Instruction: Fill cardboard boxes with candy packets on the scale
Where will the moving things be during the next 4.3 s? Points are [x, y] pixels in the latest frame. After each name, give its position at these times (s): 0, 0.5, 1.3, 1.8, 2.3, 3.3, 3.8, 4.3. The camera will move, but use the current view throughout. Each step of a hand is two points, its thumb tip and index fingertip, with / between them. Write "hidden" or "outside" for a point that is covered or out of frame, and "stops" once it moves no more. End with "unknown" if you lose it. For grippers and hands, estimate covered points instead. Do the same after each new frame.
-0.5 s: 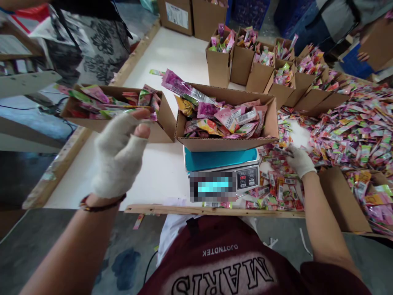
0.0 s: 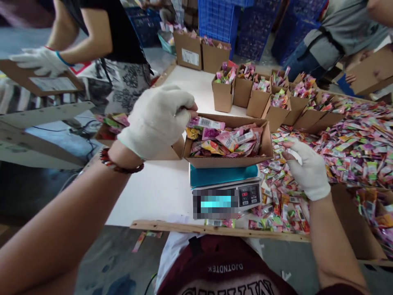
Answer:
cardboard box of candy: [227, 143] [227, 143] hidden hidden [121, 149] [140, 101] stops
cardboard box of candy: [362, 220] [362, 220] [362, 220] [344, 213] [228, 145] stops
purple candy packet: [203, 122] [297, 124] [348, 157] [353, 204] [233, 166] [272, 135] [311, 104] [285, 112]
bunch of orange and pink candy packets: hidden hidden hidden hidden hidden hidden [294, 92] [258, 118]
left hand: [192, 108]/[193, 112] [233, 126]/[228, 124] unknown
right hand: [284, 155]/[281, 146] [278, 128]/[276, 122] [331, 157]/[336, 151] [342, 205]/[337, 202] [231, 157]/[237, 156] unknown

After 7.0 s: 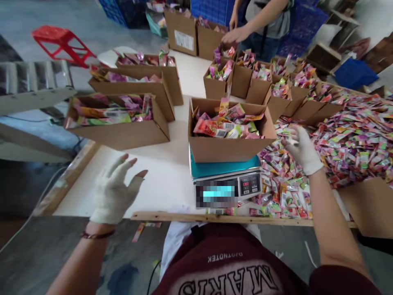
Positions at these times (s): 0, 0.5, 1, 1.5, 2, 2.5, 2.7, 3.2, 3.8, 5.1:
cardboard box of candy: [370, 205] [370, 205] [370, 205] [370, 205] [370, 205] [370, 205] [370, 205] [370, 205] [375, 206] [241, 136]
bunch of red candy packets: hidden hidden hidden [250, 98] [269, 94] [234, 101] [238, 101] [352, 143] outside [338, 121]
left hand: [144, 174]/[138, 162] [156, 174]/[154, 170] [153, 158]/[154, 149] [204, 122]/[200, 130] [221, 99]/[218, 99] [204, 120]/[207, 121] [201, 119]/[202, 124] [215, 122]/[215, 120] [236, 144]/[231, 132] unknown
right hand: [279, 143]/[289, 129] [284, 162]/[283, 155] [263, 115]/[260, 108] [257, 78]/[262, 85] [258, 108]/[256, 112] [230, 112]/[234, 104] [232, 107]/[236, 105] [331, 147]/[346, 141] [382, 208]/outside [308, 121]/[307, 119]

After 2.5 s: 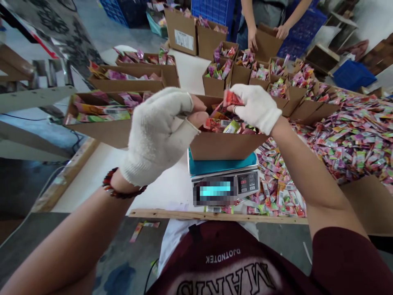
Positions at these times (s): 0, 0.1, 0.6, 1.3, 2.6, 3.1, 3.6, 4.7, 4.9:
cardboard box of candy: [226, 133] [226, 133] [226, 133] [229, 130] hidden [132, 120] stops
cardboard box of candy: [372, 205] [372, 205] [372, 205] [372, 204] [238, 132] [238, 132] [238, 132] [247, 126] [231, 127]
bunch of red candy packets: [232, 99] [236, 98] [348, 141] [391, 195] [332, 117] [237, 119] [357, 113] [303, 141] hidden
bunch of green and pink candy packets: hidden hidden hidden hidden [229, 112] [219, 108] [341, 71] hidden hidden
left hand: [202, 114]/[204, 116] [199, 114]/[200, 119] [213, 117]/[213, 116] [233, 140]/[229, 129] unknown
right hand: [229, 110]/[232, 102] [230, 105]/[234, 102] [327, 145]/[342, 139] [379, 206]/outside [303, 117]/[302, 115] [232, 109]/[237, 110] [321, 118]/[326, 117] [291, 146]/[291, 133] [303, 159]/[308, 144]

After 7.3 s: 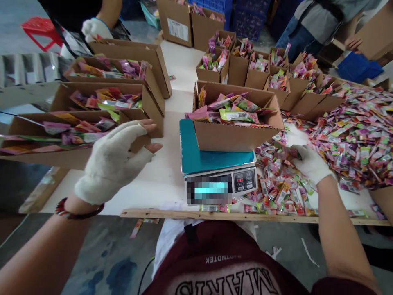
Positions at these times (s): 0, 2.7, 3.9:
cardboard box of candy: [236, 119] [49, 181] [94, 115]
cardboard box of candy: [384, 201] [252, 129] [247, 129]
left hand: [159, 143]/[155, 128] [18, 219]/[50, 215] [205, 137]/[208, 132]
right hand: [292, 159]/[289, 148] [222, 132]/[227, 126] [235, 125]/[245, 124]

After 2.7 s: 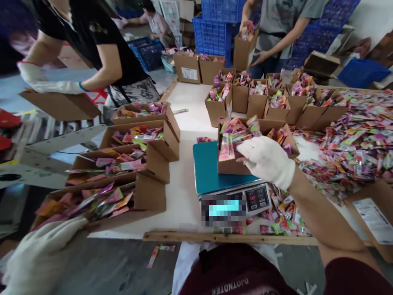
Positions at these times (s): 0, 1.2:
cardboard box of candy: [98, 205] [138, 154]
left hand: [77, 238]/[96, 234] [214, 160]/[217, 155]
right hand: [229, 152]/[233, 147] [239, 145]/[249, 143]

